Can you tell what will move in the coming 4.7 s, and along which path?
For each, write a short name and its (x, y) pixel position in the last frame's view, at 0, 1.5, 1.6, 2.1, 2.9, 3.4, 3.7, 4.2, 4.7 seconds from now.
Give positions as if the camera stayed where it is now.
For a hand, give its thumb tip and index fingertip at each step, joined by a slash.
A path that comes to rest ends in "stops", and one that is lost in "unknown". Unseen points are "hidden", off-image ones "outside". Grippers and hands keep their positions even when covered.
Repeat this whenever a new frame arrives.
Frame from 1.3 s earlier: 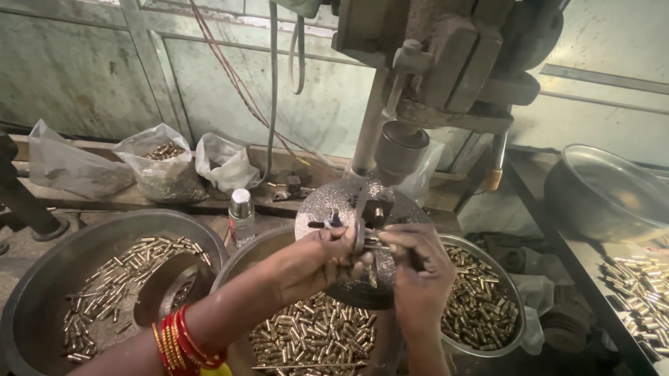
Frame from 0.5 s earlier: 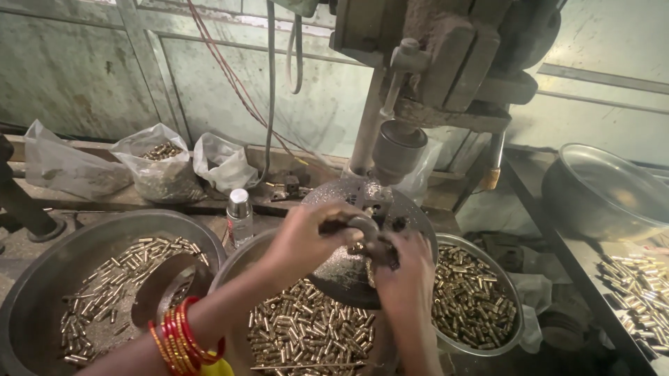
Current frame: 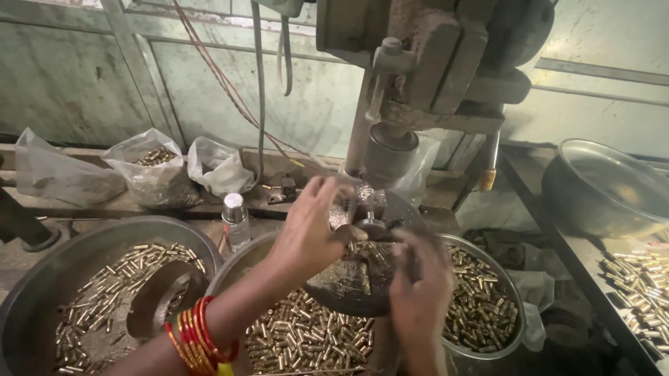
round gray metal holder: (370, 227) (374, 231) (371, 230) (344, 240) (360, 230) (366, 225) (370, 231) (369, 231) (375, 232)
drill press feed lever with orange tip: (490, 165) (490, 165) (490, 165) (490, 165) (490, 165) (490, 165) (481, 145) (483, 155) (486, 170)
small bunch of brass pins: hidden hidden hidden (445, 239) (356, 250) (354, 243) (358, 249) (358, 251) hidden
left hand: (361, 233)/(348, 192) (381, 239)/(384, 218) (381, 239)/(384, 222) (342, 253)/(349, 230) (352, 238)/(362, 216) (362, 228)/(347, 176) (365, 239)/(351, 179) (358, 235)/(343, 185) (378, 240)/(385, 218)
right hand: (400, 247)/(403, 233) (423, 266)/(424, 264) (420, 262)/(422, 255) (455, 249)/(455, 234) (397, 237)/(393, 223) (466, 191)/(501, 170) (468, 135)/(472, 113) (455, 127)/(457, 114) (426, 269)/(424, 274)

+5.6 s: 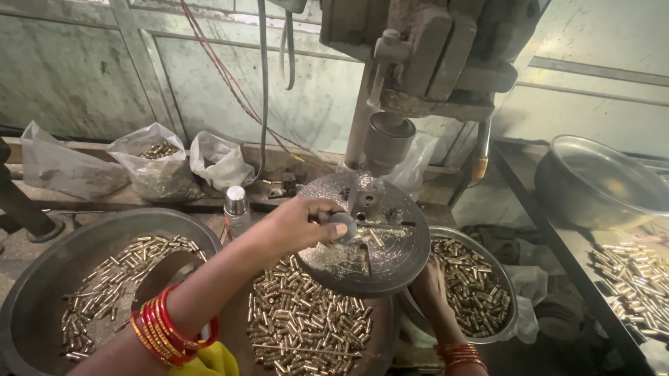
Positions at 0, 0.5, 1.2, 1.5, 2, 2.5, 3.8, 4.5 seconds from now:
round gray metal holder: (341, 227) (334, 221) (361, 227) (357, 218) (370, 218) (368, 221) (364, 227) (359, 230)
drill press feed lever with orange tip: (482, 155) (482, 155) (482, 155) (482, 155) (482, 155) (481, 134) (484, 160) (484, 160)
small bunch of brass pins: hidden (439, 234) (383, 234) (356, 239) (362, 240) (356, 239) hidden hidden
left hand: (344, 233)/(346, 220) (334, 223)/(335, 208) (355, 232)/(361, 234) (351, 226)/(356, 209) (358, 223)/(357, 203) (350, 227)/(350, 169) (375, 239)/(380, 228) (357, 233)/(373, 222)
right hand: (405, 267)/(404, 261) (453, 234)/(450, 230) (396, 241)/(388, 218) (392, 238)/(397, 207) (399, 235)/(394, 221) (458, 132)/(464, 111) (419, 263)/(421, 262) (390, 233)/(393, 221)

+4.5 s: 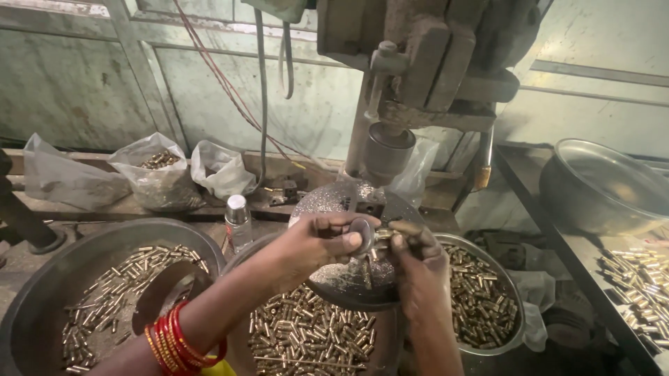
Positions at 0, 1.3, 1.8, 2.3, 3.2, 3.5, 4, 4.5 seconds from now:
round gray metal holder: (361, 235) (371, 226) (373, 231) (371, 226) (354, 237) (363, 234) (368, 233) (364, 239)
drill press feed lever with orange tip: (485, 163) (488, 137) (485, 148) (483, 161) stops
small bunch of brass pins: (384, 237) (357, 246) (358, 249) (374, 248) (378, 248) hidden hidden hidden
small bunch of brass pins: hidden hidden hidden hidden (417, 238) (390, 240) (390, 236) (385, 237)
left hand: (358, 239)/(374, 227) (358, 229)/(356, 177) (365, 236)/(353, 187) (374, 234)/(377, 213) (353, 241)/(362, 231) (359, 235)/(376, 227) (362, 234)/(370, 249) (365, 245)/(372, 236)
right hand: (392, 238)/(394, 225) (467, 134)/(470, 112) (452, 127)/(456, 118) (424, 264)/(425, 266) (423, 249)/(429, 234) (397, 247)/(401, 233) (411, 250)/(409, 234) (387, 248)/(402, 215)

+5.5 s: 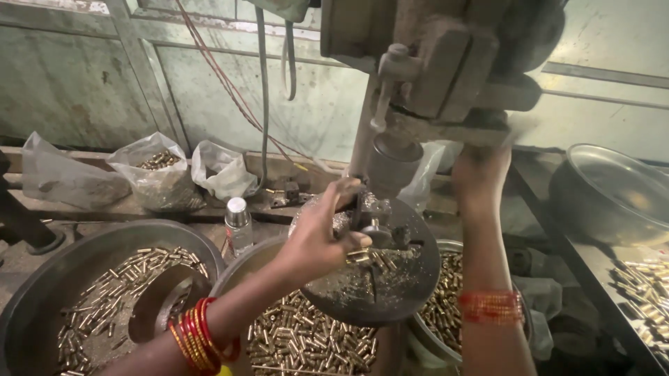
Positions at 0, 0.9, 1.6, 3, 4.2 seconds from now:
round gray metal holder: (376, 237) (383, 242) (354, 252) (378, 239) (374, 235)
drill press feed lever with orange tip: (495, 144) (506, 178) stops
small bunch of brass pins: (361, 256) (387, 267) (383, 261) hidden hidden
small bunch of brass pins: hidden hidden (452, 252) (366, 261) (377, 258)
left hand: (368, 241)/(358, 180) (387, 251)/(390, 229) (357, 265)/(362, 250) (367, 243)/(356, 196) (368, 240)/(382, 217)
right hand: (474, 138)/(481, 114) (433, 270)/(433, 268) (460, 259)/(462, 250) (417, 259)/(413, 246) (472, 203)/(472, 192)

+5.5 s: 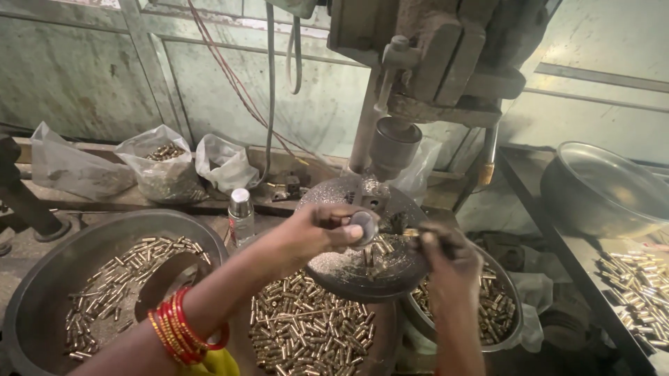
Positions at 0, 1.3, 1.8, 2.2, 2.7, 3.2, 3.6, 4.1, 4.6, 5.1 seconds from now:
round gray metal holder: (362, 228) (374, 225) (375, 225) (379, 225) (382, 225) (359, 240) (347, 235) (356, 228) (362, 235) (378, 226)
drill press feed lever with orange tip: (489, 161) (489, 161) (485, 143) (488, 152) (493, 167) stops
small bunch of brass pins: (412, 234) (363, 246) (361, 243) (365, 244) (386, 249) (382, 249) (382, 249) hidden hidden hidden
small bunch of brass pins: hidden hidden hidden hidden hidden hidden (419, 236) (374, 235) (382, 242) (379, 249)
left hand: (359, 235)/(372, 224) (355, 226)/(356, 186) (369, 229)/(361, 178) (368, 228)/(355, 181) (386, 233)/(392, 213) (364, 251)/(367, 231) (346, 241)/(353, 224) (354, 231)/(367, 220) (362, 242)/(372, 228) (370, 233)/(379, 214)
right hand: (426, 237)/(426, 228) (412, 233)/(418, 216) (469, 140)/(472, 117) (454, 110)/(466, 96) (435, 236)/(422, 243) (426, 261)/(422, 259) (432, 240)/(437, 228) (383, 235)/(383, 227) (389, 237)/(388, 225) (410, 239)/(404, 230)

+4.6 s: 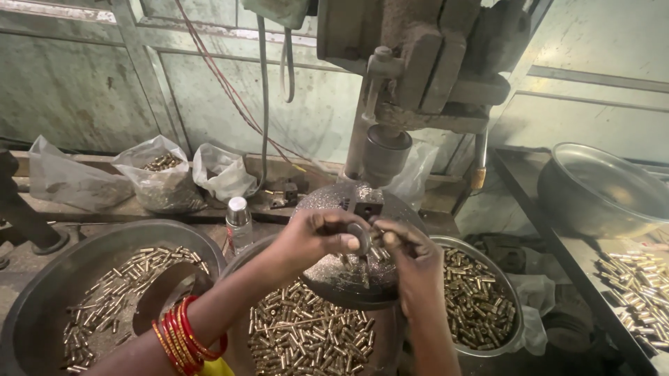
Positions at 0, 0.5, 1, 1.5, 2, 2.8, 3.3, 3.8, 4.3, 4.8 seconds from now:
round gray metal holder: (356, 237) (371, 227) (369, 227) (373, 226) (374, 227) (338, 234) (338, 230) (346, 230) (344, 223) (351, 226)
drill press feed lever with orange tip: (480, 166) (480, 166) (480, 139) (481, 151) (483, 164) stops
small bunch of brass pins: (377, 243) (374, 250) (355, 248) (360, 246) (378, 252) (379, 250) hidden hidden hidden hidden
small bunch of brass pins: hidden hidden hidden hidden hidden (439, 240) (377, 243) (362, 241) (378, 236) (385, 233)
left hand: (356, 243)/(366, 229) (363, 234)/(373, 216) (364, 231)/(352, 177) (359, 230)/(355, 182) (379, 236)/(382, 213) (342, 239)/(343, 223) (338, 233)/(345, 223) (343, 234)/(354, 223) (345, 236)/(352, 227) (349, 231)/(358, 220)
right hand: (383, 238)/(382, 226) (404, 239)/(398, 230) (462, 134)/(467, 114) (455, 118)/(458, 108) (421, 267)/(423, 271) (449, 248)/(452, 238) (385, 242)/(382, 228) (374, 244)/(365, 220) (393, 250)/(379, 227) (400, 236)/(396, 220)

